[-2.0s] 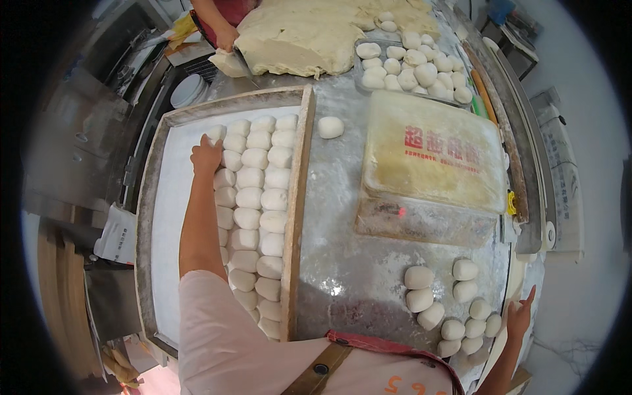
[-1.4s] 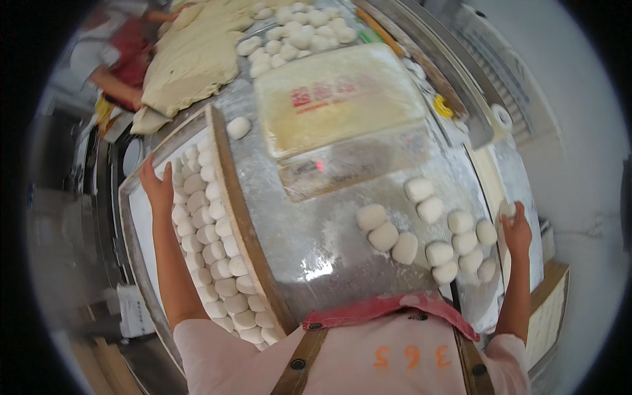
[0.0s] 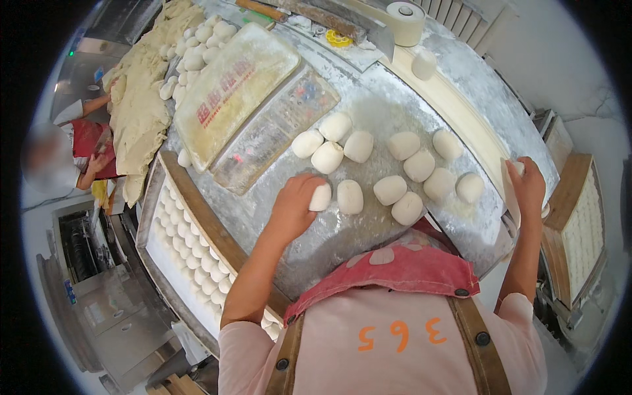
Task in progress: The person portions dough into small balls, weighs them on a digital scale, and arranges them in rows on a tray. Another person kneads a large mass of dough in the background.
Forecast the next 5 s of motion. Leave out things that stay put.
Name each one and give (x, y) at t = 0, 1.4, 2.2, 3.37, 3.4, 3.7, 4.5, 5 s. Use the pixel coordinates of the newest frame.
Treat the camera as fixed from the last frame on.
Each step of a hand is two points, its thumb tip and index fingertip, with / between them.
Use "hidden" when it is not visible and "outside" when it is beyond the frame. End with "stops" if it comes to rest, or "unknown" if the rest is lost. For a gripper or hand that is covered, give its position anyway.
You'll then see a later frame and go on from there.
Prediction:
row of three dough balls: (320, 197) (330, 194) (332, 197) (208, 105) (210, 104) (216, 111) (206, 122) (206, 122)
white dough ball: (335, 126) (335, 126) (335, 126) (335, 126) (335, 126) (335, 126) (337, 129) (303, 153)
white dough ball: (358, 146) (358, 146) (358, 146) (358, 146) (358, 146) (358, 146) (364, 144) (314, 168)
white dough ball: hidden hidden hidden hidden hidden (493, 161) (511, 168) hidden
left hand: (315, 209)/(323, 181) (314, 197)/(313, 167) (351, 217)/(355, 176) (220, 117)/(204, 93) (219, 117)/(204, 94) (223, 118)/(208, 92) (372, 156)/(358, 118) (317, 177)/(316, 154)
right hand: (511, 165)/(521, 160) (456, 122)/(461, 98) (492, 150)/(508, 130) (349, 207)/(341, 187) (352, 205)/(343, 188) (486, 161)/(494, 144) (506, 163)/(517, 158) (485, 143)/(498, 106)

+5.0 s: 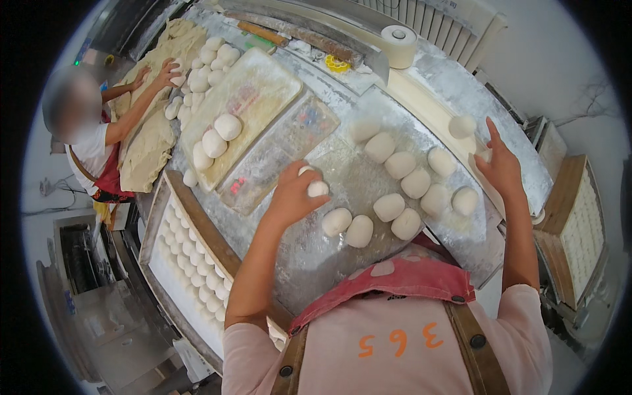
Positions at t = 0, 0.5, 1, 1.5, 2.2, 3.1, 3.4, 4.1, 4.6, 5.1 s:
row of three dough balls: (342, 223) (342, 223) (342, 223) (338, 223) (339, 227) (286, 220) (290, 219) (267, 215) (220, 343) (251, 359)
white dough ball: (306, 174) (306, 193) (236, 131) hidden hidden hidden hidden hidden hidden hidden
white dough ball: (317, 189) (319, 209) (319, 209) (324, 209) (319, 213) hidden hidden hidden hidden hidden
white dough ball: (462, 126) (460, 124) (381, 147) (380, 145) (380, 145) hidden hidden hidden hidden hidden
left hand: (320, 197)/(319, 175) (296, 216)/(311, 187) (242, 157)/(225, 131) (325, 215)/(328, 195) (346, 245)/(356, 209) (304, 232)/(291, 203) (316, 227)/(296, 195) (267, 214)/(257, 195) (216, 342)/(211, 337) (255, 351)/(246, 360)
right hand: (478, 157)/(488, 121) (460, 134)/(465, 111) (392, 169)/(385, 146) (508, 193)/(524, 174) (487, 168)/(497, 140) (359, 228)/(350, 211) (476, 174)/(487, 147) (486, 136)/(498, 129) (446, 109)/(441, 82) (325, 182)/(309, 165)

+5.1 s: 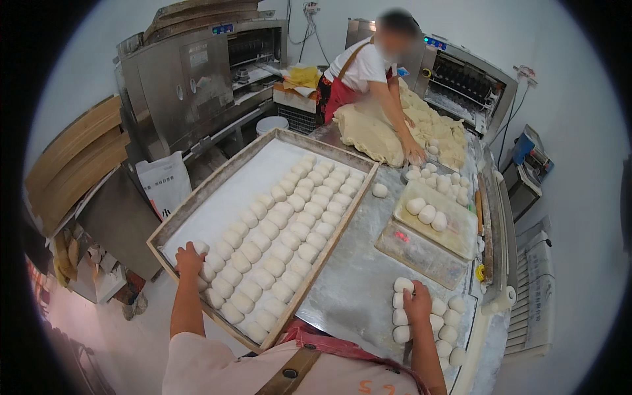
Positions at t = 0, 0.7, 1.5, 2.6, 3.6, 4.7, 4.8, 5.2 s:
row of three dough balls: (427, 213) (427, 213) (428, 218) (216, 218) hidden hidden hidden hidden
row of three dough balls: (196, 253) (221, 254) hidden hidden hidden hidden hidden hidden
white dough ball: hidden (414, 285) (414, 285) (414, 285) (409, 284) (395, 294) (393, 297) hidden
left hand: (206, 257)/(191, 246) (225, 228)/(209, 212) (423, 233)/(433, 213) (217, 219)/(207, 208) (402, 285)/(413, 269) (398, 280)/(420, 271) (383, 300)/(404, 295) (429, 236)/(434, 215)
right hand: (408, 296)/(417, 281) outside (463, 375)/(475, 372) (419, 294)/(426, 288) outside (502, 305)/(503, 295) (487, 328)/(490, 320) outside

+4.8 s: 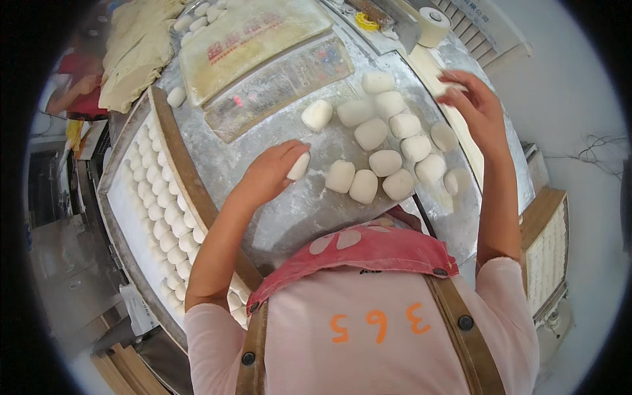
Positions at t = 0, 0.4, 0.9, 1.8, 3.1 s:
row of three dough balls: (342, 177) (342, 177) (341, 174) (331, 164) (220, 49)
white dough ball: hidden (487, 151) (498, 178) (435, 92) hidden
left hand: (296, 174)/(307, 146) (245, 71)/(223, 49) (320, 166)/(321, 141) (330, 180)/(325, 146) (353, 157)/(382, 140)
right hand: (450, 90)/(444, 75) (494, 180)/(506, 169) (492, 172)/(503, 174) (431, 100)/(437, 79) (485, 168)/(497, 169)

